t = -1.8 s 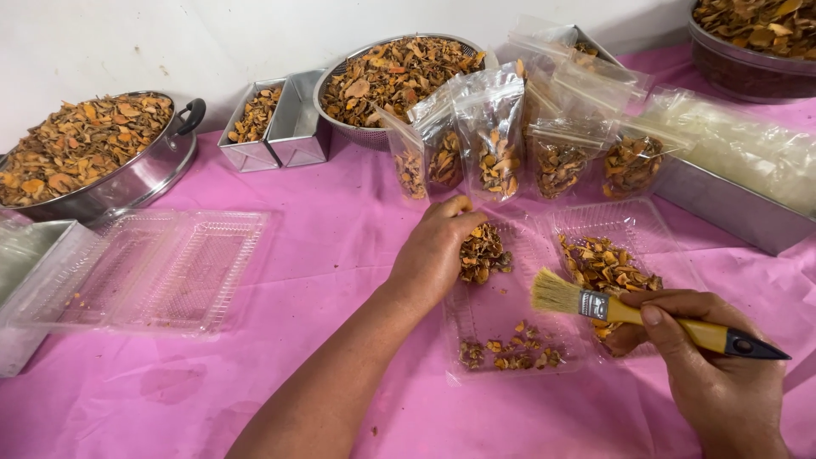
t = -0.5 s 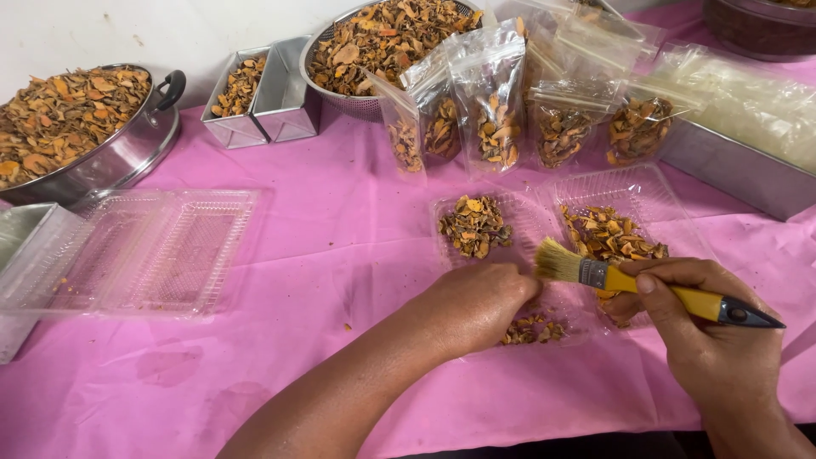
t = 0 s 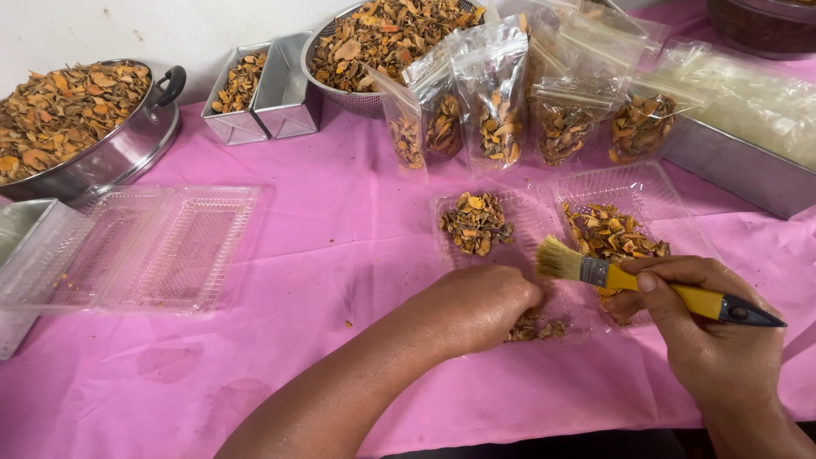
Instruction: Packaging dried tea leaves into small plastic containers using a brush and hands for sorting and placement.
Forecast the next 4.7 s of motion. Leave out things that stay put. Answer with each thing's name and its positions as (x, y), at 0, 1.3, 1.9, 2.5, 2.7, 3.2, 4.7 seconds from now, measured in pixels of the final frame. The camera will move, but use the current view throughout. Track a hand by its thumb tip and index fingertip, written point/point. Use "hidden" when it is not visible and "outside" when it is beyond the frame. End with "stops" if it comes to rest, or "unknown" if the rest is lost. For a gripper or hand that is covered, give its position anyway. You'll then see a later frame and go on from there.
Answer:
small bunch of dried leaf bits: (528, 329) (502, 330) (504, 330) (508, 333) (508, 334) (511, 333) (505, 332)
left hand: (485, 315)/(510, 330) (471, 319)/(490, 342) (475, 320)/(490, 336) (470, 324)/(488, 335) (467, 337)/(488, 342) (463, 324)/(480, 331) (457, 330)/(490, 309)

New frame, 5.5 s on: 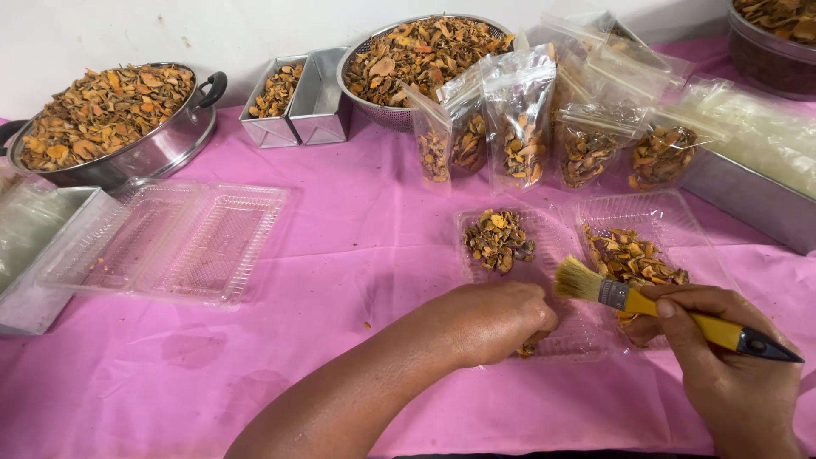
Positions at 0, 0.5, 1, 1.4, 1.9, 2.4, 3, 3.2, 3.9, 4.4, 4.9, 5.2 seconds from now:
yellow-handled paintbrush: (671, 312) (671, 312) (672, 311) (671, 313) (671, 312) (687, 315) (667, 321) (709, 311) (678, 332) (669, 338) stops
small bunch of dried leaf bits: (527, 347) (525, 348) (520, 344) (516, 342) (516, 340) (518, 305) (538, 263) (551, 271) (503, 213) hidden hidden hidden
left hand: (491, 336)/(509, 343) (494, 337)/(525, 359) (483, 329)/(510, 345) (485, 330)/(510, 343) (485, 324)/(508, 348) (500, 305)/(508, 322) (536, 257)/(542, 248) (549, 265)/(552, 258) (506, 219)/(508, 199) (473, 228)/(507, 206) (464, 227)/(500, 209) (509, 232)/(493, 225)
right hand: (661, 302)/(654, 296) (662, 305)/(659, 302) (663, 302)/(659, 302) (662, 307)/(655, 301) (664, 304)/(657, 298) (685, 301)/(671, 294) (675, 313)/(655, 302) (721, 308)/(697, 298) (678, 320)/(664, 318) (666, 328)/(654, 324) (667, 328)/(658, 325) (672, 326)/(666, 334)

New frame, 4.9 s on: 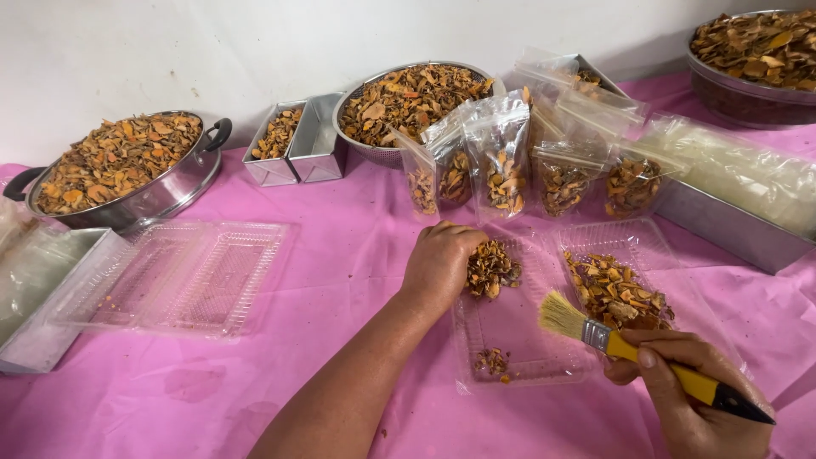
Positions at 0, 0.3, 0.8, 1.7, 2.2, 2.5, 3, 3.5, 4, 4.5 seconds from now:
left hand: (455, 256)/(488, 238) (496, 260)/(480, 254) (488, 378)/(501, 379) (460, 346)/(483, 363) (464, 344)/(485, 358) (479, 356)/(493, 363) (465, 356)/(483, 363) (472, 368)/(485, 361) (474, 369)/(495, 347) (488, 344)/(498, 364)
right hand: (643, 348)/(636, 345) (649, 346)/(644, 354) (641, 357)/(636, 358) (637, 355)/(631, 357) (638, 357)/(632, 362) (636, 356)/(628, 362) (635, 354)/(628, 359) (634, 356)/(631, 356) (636, 356)/(632, 359) (646, 345)/(643, 351)

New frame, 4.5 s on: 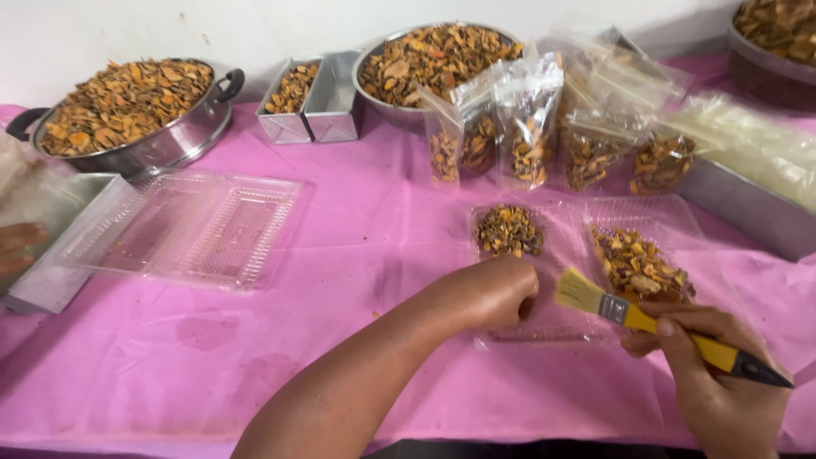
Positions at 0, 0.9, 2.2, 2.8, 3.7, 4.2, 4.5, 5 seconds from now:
yellow-handled paintbrush: (666, 329) (676, 337) (658, 347) (650, 346) (662, 345) (659, 339) (662, 337) (627, 253)
left hand: (500, 311)/(510, 331) (517, 227)/(517, 215) (485, 322)/(495, 324) (471, 339)/(483, 349) (501, 303)/(507, 319) (498, 230)/(504, 230) (514, 226)/(482, 224) (456, 213)/(466, 202)
right hand: (665, 318)/(661, 324) (665, 326)/(658, 325) (653, 338)/(643, 336) (647, 343)/(639, 337) (659, 337)/(649, 329) (658, 337)/(647, 327) (661, 335)/(649, 329) (620, 243)/(610, 244)

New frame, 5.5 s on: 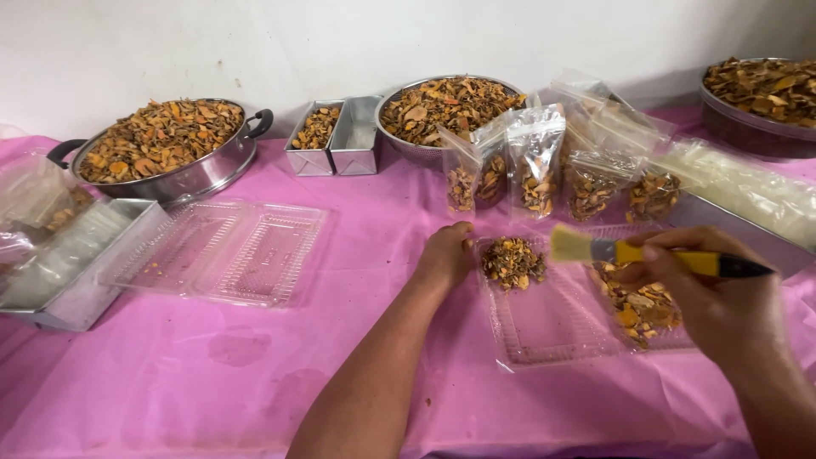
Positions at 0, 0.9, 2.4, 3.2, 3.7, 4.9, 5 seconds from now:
yellow-handled paintbrush: (655, 256) (609, 418) (560, 242) (696, 244) (665, 284) (478, 298) (467, 297)
clear clamshell container with dried pieces: (592, 296) (571, 347) (549, 320) (523, 303) (528, 297) (524, 289) (521, 289)
left hand: (464, 246)/(475, 253) (457, 231)/(465, 232) (458, 233)/(447, 250) (440, 255)/(426, 256) (454, 250)/(430, 253) (420, 263)/(435, 257) (433, 249)/(430, 249)
right hand: (648, 256)/(645, 253) outside (571, 264)/(549, 260) (680, 256)/(667, 235) (653, 295)/(627, 281) (508, 333)/(467, 320) (494, 323)/(444, 316)

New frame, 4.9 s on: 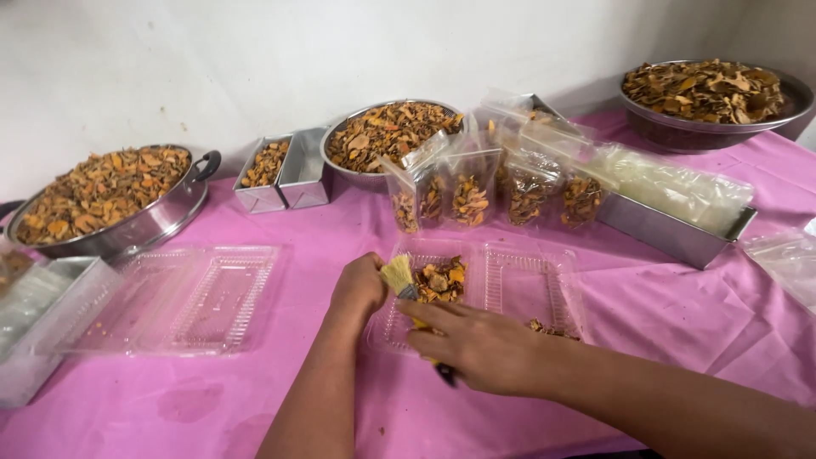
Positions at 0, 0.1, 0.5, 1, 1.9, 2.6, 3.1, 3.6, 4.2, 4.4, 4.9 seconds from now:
yellow-handled paintbrush: (420, 319) (413, 318) (425, 341) stops
clear clamshell container with dried pieces: (478, 301) (475, 302) (468, 301) (480, 313) (475, 321) stops
empty clear zip bag: hidden hidden hidden hidden (397, 227) (423, 245) (442, 257) (453, 255) (458, 270) (459, 276) (417, 281)
left hand: (374, 288)/(388, 280) (385, 272)/(384, 273) (383, 266)/(378, 262) (395, 269)/(390, 269) (451, 268)/(367, 190) (477, 293)/(394, 196) (484, 298)/(413, 209) (461, 264)/(437, 205) (463, 288)/(446, 209) (465, 296)/(464, 218) (441, 293)/(444, 224)
right hand: (457, 349)/(414, 341) (446, 340)/(396, 339) (479, 291)/(444, 288) (677, 205)/(691, 211) (454, 268)/(432, 241) (435, 253)/(425, 232) (447, 273)/(429, 249) (455, 246)/(440, 242) (430, 273)/(436, 274) (448, 295)/(442, 282) (544, 353)/(517, 334)

